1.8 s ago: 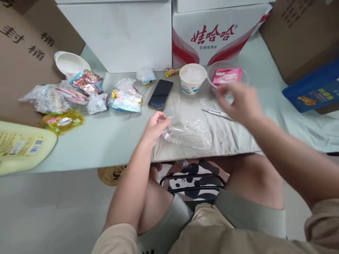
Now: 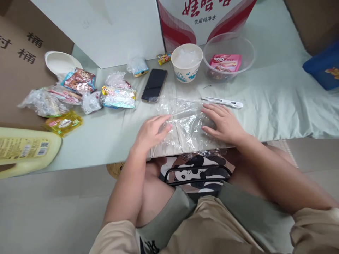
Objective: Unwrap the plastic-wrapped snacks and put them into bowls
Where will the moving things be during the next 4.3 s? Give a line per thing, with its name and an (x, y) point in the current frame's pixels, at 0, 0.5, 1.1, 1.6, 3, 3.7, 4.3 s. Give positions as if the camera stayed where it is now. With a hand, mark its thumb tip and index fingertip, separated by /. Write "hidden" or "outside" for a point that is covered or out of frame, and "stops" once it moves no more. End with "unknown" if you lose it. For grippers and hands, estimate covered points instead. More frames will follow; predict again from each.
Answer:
clear plastic wrap: (186, 128) (187, 127) (187, 137) (181, 125) (188, 115) (188, 135) (188, 119)
left hand: (170, 127)/(172, 117) (174, 129)/(175, 118) (158, 131)/(156, 132) (152, 113)/(149, 113) (190, 119)/(186, 122) (178, 114)/(178, 126) (179, 116)/(177, 114)
right hand: (201, 127)/(197, 112) (204, 121)/(198, 116) (212, 112)/(215, 119) (210, 119)/(211, 119) (195, 111)/(193, 112) (203, 112)/(201, 118) (194, 113)/(198, 117)

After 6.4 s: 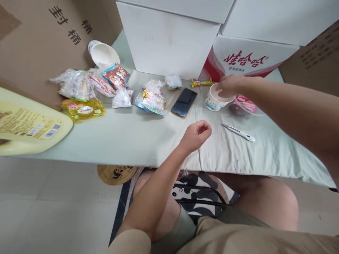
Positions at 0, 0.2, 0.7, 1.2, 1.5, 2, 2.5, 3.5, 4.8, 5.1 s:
clear plastic wrap: (153, 99) (153, 99) (152, 97) (214, 120) (214, 123) (216, 119) (215, 118) (216, 132) (209, 129) (212, 130)
green and yellow snack packets: (153, 102) (153, 102) (151, 99) (213, 120) (214, 123) (216, 118) (215, 118) (216, 133) (212, 131) (217, 133)
white utility knife: (239, 133) (239, 133) (239, 133) (239, 133) (238, 130) (241, 127) (233, 131) (266, 125) stops
left hand: (211, 131)/(208, 133) (208, 136)/(208, 138) (204, 140)/(205, 141) (219, 133)/(214, 124) (225, 132)/(216, 124) (221, 130)/(206, 116) (222, 132)/(206, 120) (214, 136)/(213, 135) (186, 123)/(186, 118) (190, 128)/(192, 116)
right hand: (214, 83)/(215, 83) (209, 72)/(205, 72) (157, 110)/(147, 89) (212, 133)/(216, 122) (241, 135)/(240, 127) (247, 130)/(234, 137) (226, 138)/(230, 136) (223, 141)/(221, 128) (241, 131)/(238, 132) (234, 135)/(229, 131)

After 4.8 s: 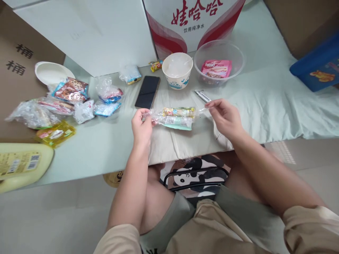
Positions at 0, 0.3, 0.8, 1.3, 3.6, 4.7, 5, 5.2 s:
clear plastic wrap: (176, 117) (181, 116) (185, 118) (172, 137) (183, 129) (178, 137) (178, 137) (175, 137)
green and yellow snack packets: (179, 119) (187, 117) (188, 118) (215, 67) stops
left hand: (151, 118)/(148, 112) (159, 122)/(156, 109) (164, 111)/(165, 113) (159, 140)/(158, 148) (162, 123)/(159, 119) (165, 131)/(164, 130) (166, 132)/(167, 129) (157, 127)/(158, 124)
right hand: (208, 108)/(206, 110) (203, 115)/(200, 112) (211, 116)/(212, 117) (212, 138)/(206, 140) unknown

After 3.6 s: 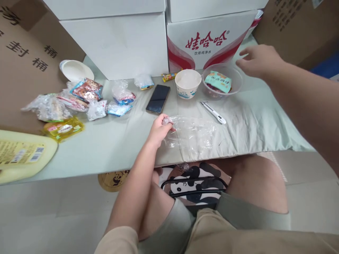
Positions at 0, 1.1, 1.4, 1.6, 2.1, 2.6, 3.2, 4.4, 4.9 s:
clear plastic wrap: (191, 133) (185, 140) (185, 140) (182, 140) (179, 138) (186, 138) (187, 135) (188, 141) (191, 135)
left hand: (172, 126)/(170, 122) (175, 133)/(173, 132) (177, 133)/(177, 132) (168, 128)/(169, 126) (157, 116)/(160, 118) (180, 132)/(181, 126) (173, 136)/(173, 123) (174, 112)/(179, 119) (187, 128)/(185, 124)

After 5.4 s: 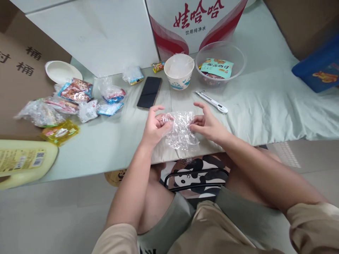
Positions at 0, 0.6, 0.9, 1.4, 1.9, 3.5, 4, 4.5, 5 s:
clear plastic wrap: (180, 129) (187, 125) (184, 128) (178, 120) (179, 121) (175, 70) hidden hidden hidden
clear plastic wrap: (133, 75) (133, 75) (133, 75) (133, 75) (133, 75) (133, 75) (133, 75) (131, 76) (171, 75)
small blue and yellow snack packets: (135, 78) (135, 78) (135, 78) (135, 78) (135, 78) (135, 78) (135, 78) (132, 80) (167, 79)
left hand: (173, 122)/(167, 110) (169, 116)/(172, 125) (178, 120)/(175, 117) (168, 115)/(164, 117) (173, 114)/(168, 114) (168, 116)/(169, 114) (169, 118)/(169, 125) (167, 118)/(166, 126) (163, 113)/(159, 106)
right hand: (189, 125)/(192, 104) (192, 115)/(194, 110) (191, 118)/(192, 119) (189, 117)/(187, 116) (185, 122)/(187, 120) (178, 64)/(174, 66) (153, 60)/(154, 52) (131, 85)/(126, 75) (161, 97)/(155, 70)

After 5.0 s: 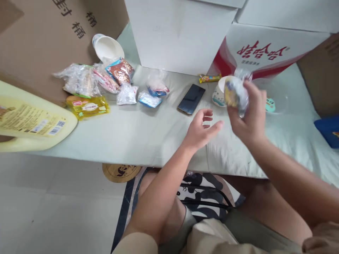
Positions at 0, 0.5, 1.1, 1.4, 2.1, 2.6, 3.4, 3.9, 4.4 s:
white utility knife: (248, 124) (249, 123) (237, 129) (240, 129) (261, 130) stops
clear plastic wrap: (238, 92) (215, 124) (213, 125) (203, 121) (215, 127) (234, 129) (228, 160) (211, 126) (182, 128)
small blue and yellow snack packets: (234, 94) (214, 124) (213, 124) (206, 120) (233, 130) (249, 140) (235, 144) (227, 136) (217, 130)
left hand: (224, 123)/(215, 114) (215, 127)/(213, 113) (214, 131)/(213, 112) (205, 125)/(199, 106) (193, 122)/(189, 113) (227, 133)/(218, 129) (248, 130)/(234, 132) (206, 98)/(215, 106) (174, 92)/(184, 99)
right hand: (224, 107)/(233, 82) (247, 133)/(251, 125) (241, 135)/(232, 135) (246, 134)/(240, 130) (249, 131)/(245, 132) (272, 156)/(252, 152) (239, 142)/(240, 126) (234, 138)/(235, 121) (212, 141)/(214, 128)

